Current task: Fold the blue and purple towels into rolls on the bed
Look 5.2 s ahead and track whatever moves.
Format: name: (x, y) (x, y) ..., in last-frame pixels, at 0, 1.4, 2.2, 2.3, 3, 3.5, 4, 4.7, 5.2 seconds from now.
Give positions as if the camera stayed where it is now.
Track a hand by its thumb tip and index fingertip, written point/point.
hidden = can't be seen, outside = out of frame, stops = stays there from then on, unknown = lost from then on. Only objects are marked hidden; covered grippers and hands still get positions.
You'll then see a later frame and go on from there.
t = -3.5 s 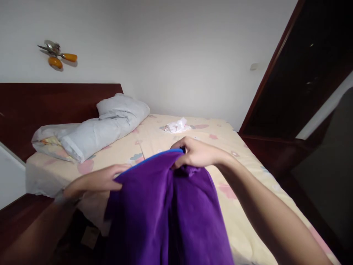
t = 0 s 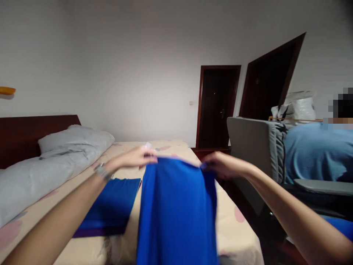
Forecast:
blue towel: (178, 210) (171, 205) (170, 202) (170, 203) (171, 203) (170, 203) (170, 195) (168, 200) (169, 200)
left hand: (154, 151)/(152, 149) (147, 250)/(149, 247) (152, 230)/(150, 234) (152, 232)/(149, 236) (143, 234)/(142, 233) (147, 246)/(154, 237) (150, 223)/(146, 221) (145, 228)/(145, 223) (143, 233)/(147, 227)
right hand: (203, 142)/(203, 149) (206, 240)/(202, 240) (196, 225)/(202, 233) (197, 225)/(201, 233) (202, 225)/(207, 230) (202, 236)/(195, 229) (196, 214)/(196, 216) (198, 223)/(198, 223) (198, 224)/(195, 220)

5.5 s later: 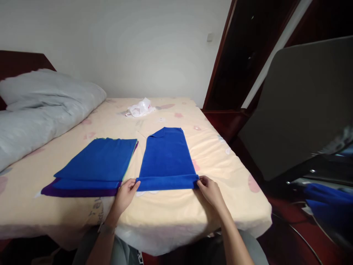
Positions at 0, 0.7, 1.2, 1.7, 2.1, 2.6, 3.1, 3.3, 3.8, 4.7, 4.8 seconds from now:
blue towel: (167, 160) (167, 159) (167, 161) (167, 162) (167, 156) (167, 154) (167, 154) (167, 155) (167, 168) stops
left hand: (140, 182)/(138, 185) (141, 176)/(138, 183) (140, 179)/(139, 181) (137, 193)/(143, 184) (141, 177)/(142, 178) (142, 168)/(140, 177) (143, 169)/(139, 175) (144, 168)/(140, 170) (138, 189)/(136, 192) (153, 142)/(153, 140) (148, 166)/(149, 164)
right hand: (198, 180)/(195, 180) (193, 174)/(199, 181) (195, 177)/(198, 179) (199, 189)/(192, 181) (197, 170)/(195, 174) (196, 166)/(195, 168) (192, 167)/(193, 169) (192, 165)/(194, 164) (194, 185)/(198, 186) (200, 169)/(202, 177) (200, 172)/(201, 178)

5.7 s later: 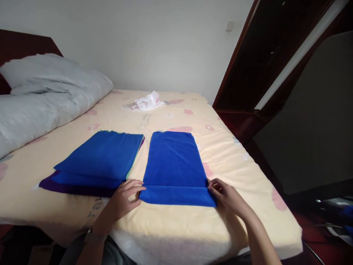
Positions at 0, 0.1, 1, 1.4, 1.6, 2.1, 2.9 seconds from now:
blue towel: (175, 168) (176, 169) (175, 161) (174, 166) (174, 165) (174, 168) (174, 161)
left hand: (137, 198)/(146, 190) (137, 197)/(146, 190) (144, 177)/(137, 188) (144, 181)/(138, 190) (146, 181)/(140, 190) (145, 181)/(142, 181) (145, 179)/(145, 171)
right hand: (209, 188)/(210, 189) (209, 198)/(207, 191) (209, 178)/(207, 176) (208, 180)/(208, 178) (203, 181)/(205, 177) (204, 182)/(206, 185) (208, 177)/(205, 175)

